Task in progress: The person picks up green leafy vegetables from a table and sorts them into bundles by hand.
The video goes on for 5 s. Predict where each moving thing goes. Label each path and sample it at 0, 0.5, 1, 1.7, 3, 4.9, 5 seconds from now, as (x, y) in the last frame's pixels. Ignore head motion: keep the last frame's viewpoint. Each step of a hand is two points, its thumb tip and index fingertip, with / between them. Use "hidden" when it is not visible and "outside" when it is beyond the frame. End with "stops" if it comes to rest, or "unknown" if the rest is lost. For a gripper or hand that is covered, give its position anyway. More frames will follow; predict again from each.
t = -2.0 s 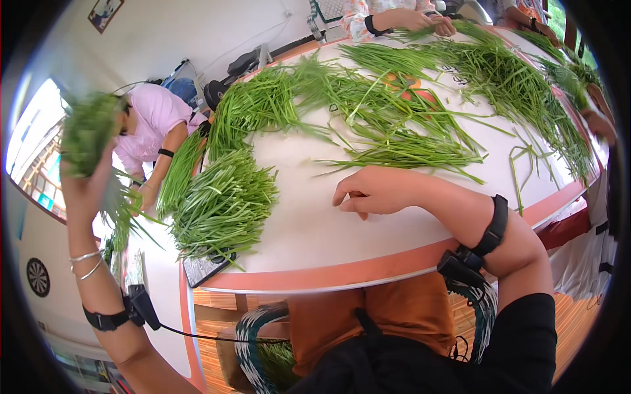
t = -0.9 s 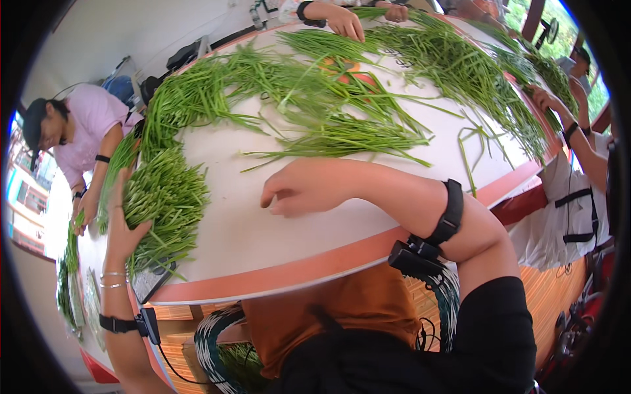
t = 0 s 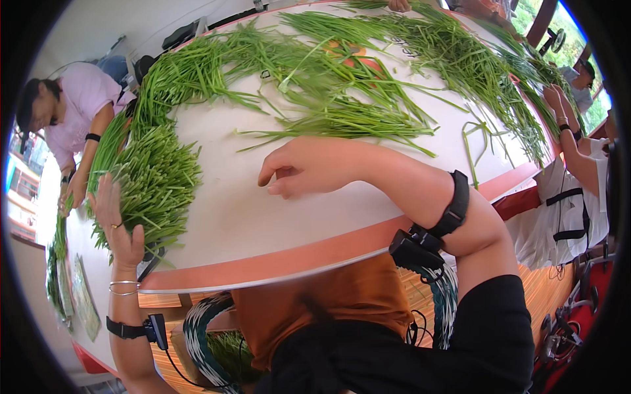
left hand: (139, 222)/(114, 180) (138, 223)/(113, 184) outside (367, 353)/(397, 304) (299, 287)/(301, 256) (315, 135)/(322, 130) (317, 135)/(323, 129)
right hand: (276, 191)/(272, 186) (277, 189)/(270, 184) (270, 183)/(265, 187) (279, 191)/(272, 190) (282, 184)/(275, 182) (265, 87)/(266, 77) (257, 89)/(260, 78)

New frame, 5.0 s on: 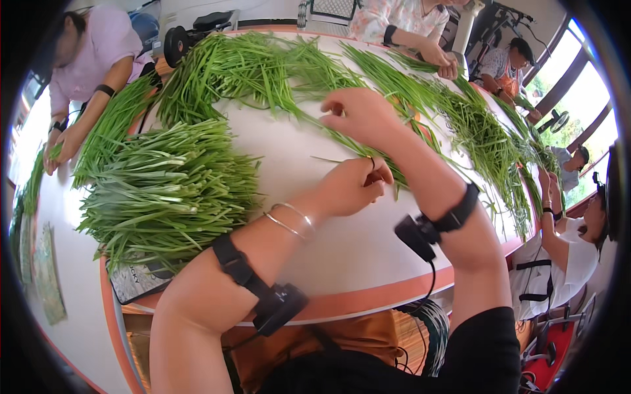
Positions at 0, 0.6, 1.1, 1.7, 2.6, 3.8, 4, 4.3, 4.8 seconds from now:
small bunch of chive stalks: hidden (368, 114) (368, 137) (365, 163) (375, 173) (351, 163) (349, 156) (342, 154) (346, 146)
left hand: (380, 188)/(385, 184) (374, 149)/(381, 154) (351, 115)/(364, 116) (370, 138)/(375, 135) (359, 126)/(369, 128) (372, 153)/(367, 156) (370, 150)/(366, 153) (360, 147)/(364, 147) (376, 133)/(374, 133)
right hand: (333, 124)/(335, 112) (385, 119)/(386, 119) (420, 168)/(419, 167) (393, 146)/(392, 146) (367, 175)/(367, 179) (345, 101)/(354, 98) (362, 84)/(365, 87) (461, 72)/(457, 69) (401, 134)/(399, 120)

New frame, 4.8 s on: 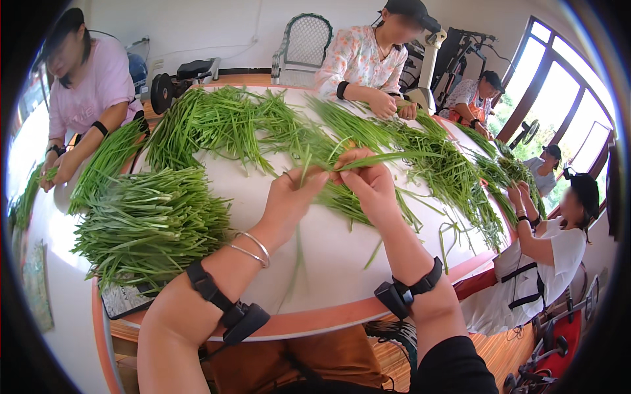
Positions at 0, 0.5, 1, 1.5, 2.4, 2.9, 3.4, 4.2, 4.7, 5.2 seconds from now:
small bunch of chive stalks: (302, 187) (301, 189) (300, 190) (303, 197) (317, 206) (317, 209) (316, 211) (313, 212) (317, 211) (312, 210)
left hand: (325, 174)/(325, 174) (326, 178)/(323, 184) (325, 184)/(318, 186) (321, 191)/(319, 181) (330, 182)/(333, 201) (336, 187)/(337, 209) (335, 189)/(329, 213) (341, 195)/(331, 209) (342, 195)/(334, 214) (336, 194)/(331, 211)
right hand: (347, 172)/(345, 161) (348, 180)/(342, 168) (353, 169)/(350, 166) (383, 151)/(378, 148) (343, 175)/(340, 177) (346, 184)/(352, 187) (376, 155)/(375, 162) (349, 102)/(348, 105) (413, 44)/(411, 36) (412, 187)/(415, 187)

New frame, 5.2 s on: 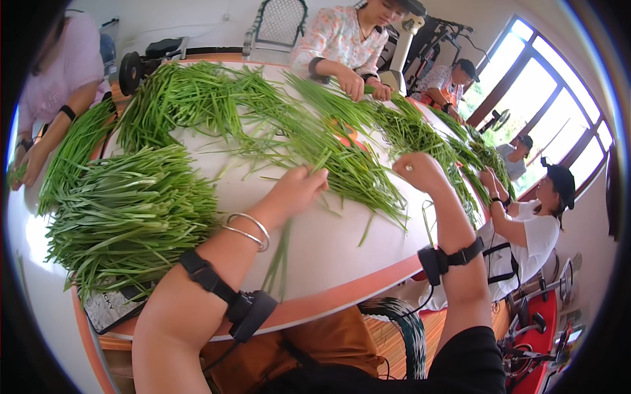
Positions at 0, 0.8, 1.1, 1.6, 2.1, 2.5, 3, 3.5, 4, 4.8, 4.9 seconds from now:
small bunch of chive stalks: (301, 189) (303, 187) (302, 188) (301, 186) (298, 175) (287, 173) (293, 181) stops
left hand: (326, 171)/(321, 189) (324, 170)/(323, 187) (324, 170)/(323, 187) (323, 171)/(322, 188) (321, 154)/(326, 156) (299, 141)/(315, 154) (320, 153)/(326, 151) (319, 161)/(332, 175) (309, 152)/(311, 175) (323, 159)/(307, 178) (323, 158)/(308, 179)
right hand: (396, 166)/(398, 166) (377, 143)/(377, 141) (358, 170)/(359, 167) (401, 108)/(395, 104) (361, 158)/(351, 151) (339, 168)/(335, 163) (359, 151)/(352, 152) (365, 192)/(363, 197) (355, 168)/(359, 167) (377, 140)/(367, 139) (363, 149)/(353, 148)

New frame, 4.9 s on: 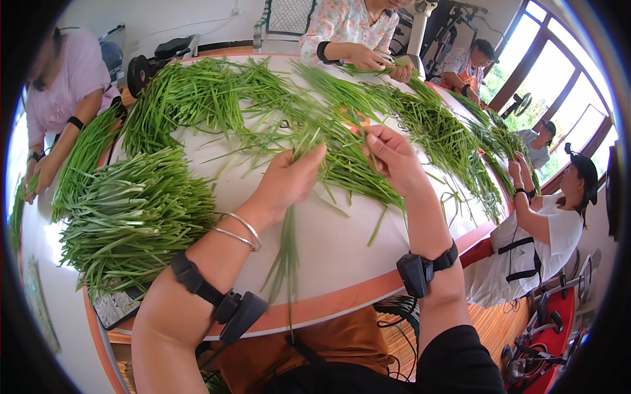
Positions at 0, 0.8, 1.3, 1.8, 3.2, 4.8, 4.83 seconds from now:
left hand: (323, 150)/(308, 173) (328, 165)/(317, 171) (327, 160)/(318, 174) (325, 155)/(317, 173) (326, 167)/(325, 183) (331, 168)/(329, 170) (331, 169)/(329, 170)
right hand: (370, 138)/(359, 136) (347, 161)/(344, 163) (381, 133)/(375, 126) (372, 161)/(373, 160) (379, 132)/(378, 131) (409, 142)/(401, 129) (406, 140)/(398, 127)

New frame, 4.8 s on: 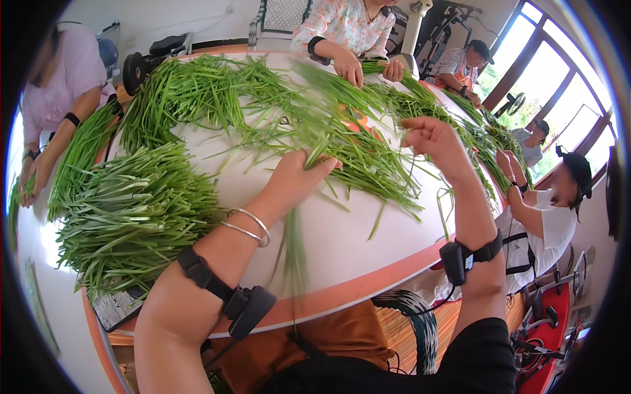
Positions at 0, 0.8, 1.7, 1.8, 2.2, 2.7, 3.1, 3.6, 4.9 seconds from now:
small bunch of chive stalks: (302, 180) (310, 184) (313, 211) (313, 211) (319, 215) (317, 230) (310, 192) (303, 188) (318, 199)
loose handful of chive leaves: (370, 167) (370, 167) (369, 131) (376, 116) (337, 111) (356, 122) stops
left hand: (336, 165)/(333, 166) (349, 165)/(346, 171) (354, 192)/(337, 213) (354, 193)/(338, 214) (360, 201)/(342, 216) (362, 229)/(350, 231) (335, 171)/(342, 175) (339, 174)/(329, 174) (346, 189)/(350, 189)
right hand: (408, 138)/(401, 126) (361, 165)/(364, 164) (391, 141)/(394, 131) (404, 129)/(407, 118) (340, 131)/(338, 126) (283, 153)/(282, 150) (398, 102)/(393, 92) (343, 161)/(343, 157) (350, 141)/(344, 143)

